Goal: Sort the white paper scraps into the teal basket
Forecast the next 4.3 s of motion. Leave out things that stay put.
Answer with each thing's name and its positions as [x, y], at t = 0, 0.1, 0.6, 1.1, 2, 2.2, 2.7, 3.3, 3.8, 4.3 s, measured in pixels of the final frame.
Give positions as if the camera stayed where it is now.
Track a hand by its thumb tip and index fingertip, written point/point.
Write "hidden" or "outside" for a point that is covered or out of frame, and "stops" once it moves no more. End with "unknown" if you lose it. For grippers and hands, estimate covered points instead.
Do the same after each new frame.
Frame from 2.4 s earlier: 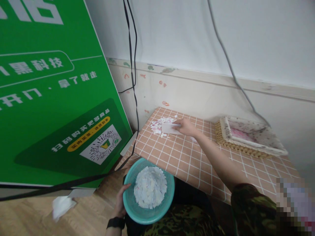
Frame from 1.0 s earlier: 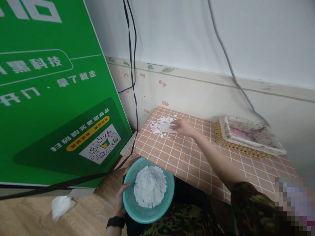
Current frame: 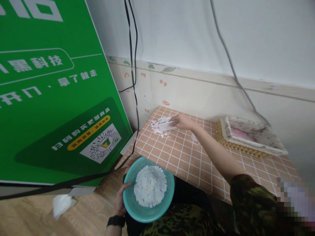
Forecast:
white scraper card: [167, 127] [167, 127] [170, 128] [168, 124] [174, 126] [176, 129] stops
right hand: [172, 125]/[168, 125] [171, 125]/[169, 125] [174, 124]/[172, 125] [174, 123]/[170, 122] [180, 124]/[177, 125] [182, 127]/[179, 128] [179, 129]/[176, 128] [183, 131]/[179, 130] [183, 132]/[180, 131] [181, 130]/[177, 128]

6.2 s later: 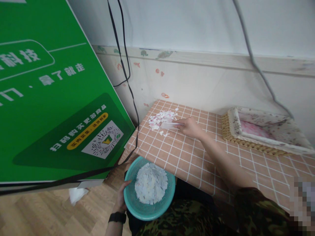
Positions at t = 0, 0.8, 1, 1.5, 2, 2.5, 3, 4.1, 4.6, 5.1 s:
right hand: [177, 126]/[172, 124] [177, 124]/[172, 122] [177, 125]/[171, 123] [179, 125]/[174, 123] [179, 123]/[175, 122] [179, 124]/[175, 122] [177, 126]/[172, 124] [179, 126]/[176, 125] [175, 128]/[172, 128] [174, 130]/[173, 132]

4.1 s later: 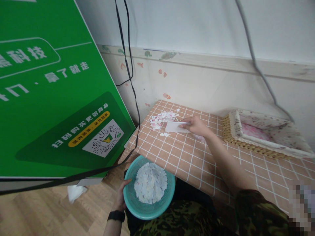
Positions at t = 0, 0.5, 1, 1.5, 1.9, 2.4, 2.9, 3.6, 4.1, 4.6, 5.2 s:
white scraper card: [175, 127] [169, 129] [169, 131] [153, 141] [159, 143] [177, 135] [170, 153] [165, 145] [170, 134] [170, 126] [167, 127]
small bunch of white paper scraps: [164, 134] [165, 135] [165, 137] [167, 138] [167, 138] [171, 139] [162, 153] hidden hidden hidden hidden
left hand: [133, 181]/[137, 179] [133, 180]/[136, 178] [133, 180]/[137, 178] [133, 180]/[136, 174] [133, 181]/[135, 179] [135, 180]/[138, 177] [138, 176]/[143, 170] [136, 175]/[139, 174] [135, 177]/[139, 173] [134, 183]/[137, 182] [136, 183]/[137, 183]
right hand: [181, 126]/[178, 125] [177, 129]/[173, 128] [176, 130]/[174, 132] [163, 149]/[156, 143] [163, 156]/[157, 148] [183, 141]/[178, 136] [180, 158]/[173, 151] [175, 152]/[169, 147] [179, 138]/[174, 137] [177, 125]/[173, 123] [174, 127]/[170, 127]

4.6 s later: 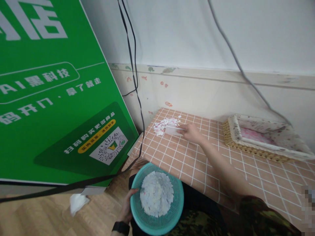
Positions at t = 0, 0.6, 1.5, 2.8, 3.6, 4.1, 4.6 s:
white scraper card: [173, 131] [170, 132] [168, 133] [165, 132] [161, 132] [161, 132] [167, 134]
right hand: [179, 130]/[175, 129] [176, 132]/[172, 132] [175, 133]/[171, 133] [172, 131]/[168, 132] [168, 128]/[168, 130] [168, 128]/[167, 130] [174, 134]/[171, 135]

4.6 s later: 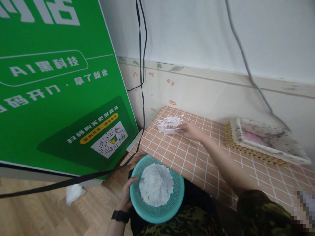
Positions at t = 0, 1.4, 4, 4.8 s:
white scraper card: [172, 131] [183, 138] [193, 126] [201, 125]
right hand: [178, 131]/[175, 132] [188, 148]/[183, 140] [198, 126]/[198, 128] [206, 124]/[203, 123]

